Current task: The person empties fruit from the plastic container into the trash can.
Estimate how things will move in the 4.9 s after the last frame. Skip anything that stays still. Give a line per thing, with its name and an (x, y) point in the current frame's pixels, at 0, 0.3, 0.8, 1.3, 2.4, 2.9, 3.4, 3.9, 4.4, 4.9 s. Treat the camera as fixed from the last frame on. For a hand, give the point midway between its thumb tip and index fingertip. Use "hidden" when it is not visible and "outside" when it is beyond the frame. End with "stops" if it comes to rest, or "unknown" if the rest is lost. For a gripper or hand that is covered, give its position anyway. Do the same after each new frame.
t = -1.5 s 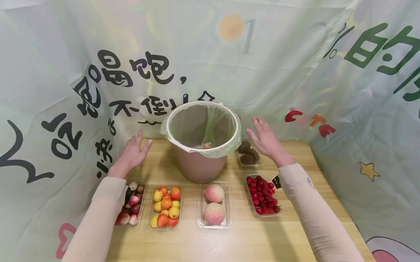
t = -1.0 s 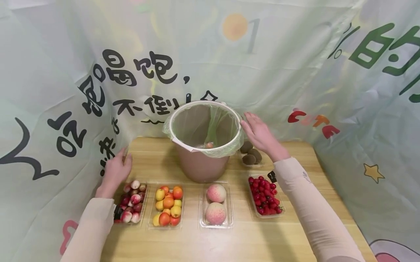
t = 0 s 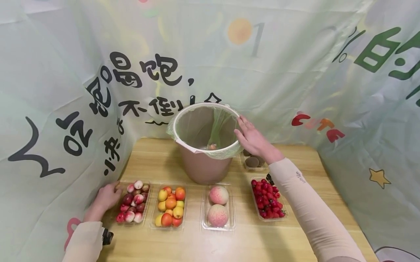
clear plastic container for red and white fruit: (133, 203) (133, 203) (133, 203) hidden (150, 156) (153, 137) (164, 119) (184, 112) (194, 110) (198, 111)
left hand: (121, 184) (121, 190) (123, 195) unknown

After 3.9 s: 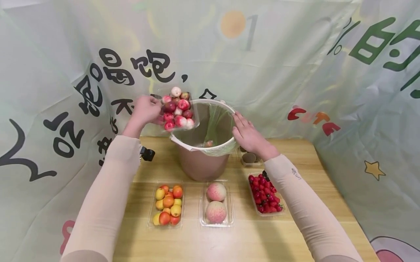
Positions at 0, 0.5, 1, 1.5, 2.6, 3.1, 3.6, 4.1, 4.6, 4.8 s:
clear plastic container for red and white fruit: (178, 110) (188, 108) (192, 108) (191, 107) (192, 106) (192, 103) stops
left hand: (163, 105) (174, 103) (179, 100) (180, 98) (180, 96) (179, 95) stops

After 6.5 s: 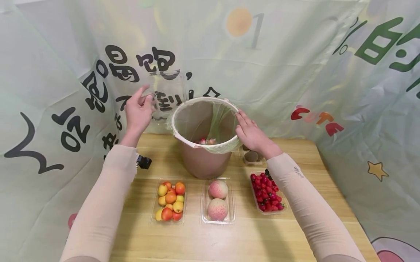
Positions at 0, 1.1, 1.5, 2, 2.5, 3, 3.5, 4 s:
clear plastic container for red and white fruit: (165, 98) (142, 122) (143, 142) (140, 162) (138, 180) (138, 189) (137, 196) (137, 196)
left hand: (153, 89) (126, 110) (128, 129) (128, 155) (126, 172) (126, 179) (125, 184) (126, 187)

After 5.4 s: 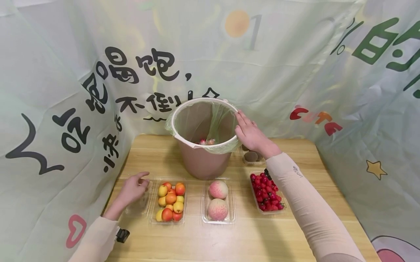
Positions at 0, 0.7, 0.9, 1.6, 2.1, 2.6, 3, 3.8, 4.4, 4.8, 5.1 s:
clear plastic container for yellow and orange fruit: (169, 202) (169, 202) (169, 202) (173, 203) (174, 203) (176, 203) (176, 203) (168, 186) (154, 163) (150, 148) (150, 135)
left hand: (151, 178) (160, 184) (159, 184) (161, 186) (161, 192) (165, 192) (166, 197) (156, 179) (140, 158) (138, 144) (137, 133)

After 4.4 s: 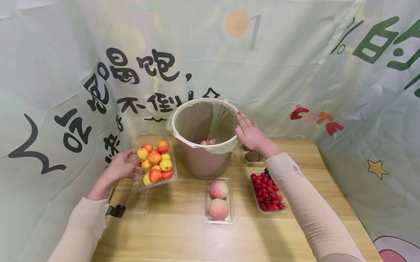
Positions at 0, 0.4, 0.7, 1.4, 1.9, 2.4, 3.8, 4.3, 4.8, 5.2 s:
clear plastic container for yellow and orange fruit: (155, 163) (151, 148) (151, 136) (169, 116) (186, 107) (194, 105) (193, 101) (194, 98) stops
left hand: (141, 157) (138, 144) (138, 133) (157, 112) (173, 105) (179, 98) (179, 93) (180, 93) (181, 92) (183, 91)

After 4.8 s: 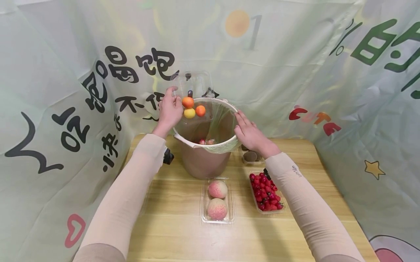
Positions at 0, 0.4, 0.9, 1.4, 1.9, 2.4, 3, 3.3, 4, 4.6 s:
clear plastic container for yellow and orange fruit: (195, 97) (195, 97) (196, 97) (196, 97) (196, 96) (196, 95) (196, 95) (195, 95) (193, 95) (185, 95)

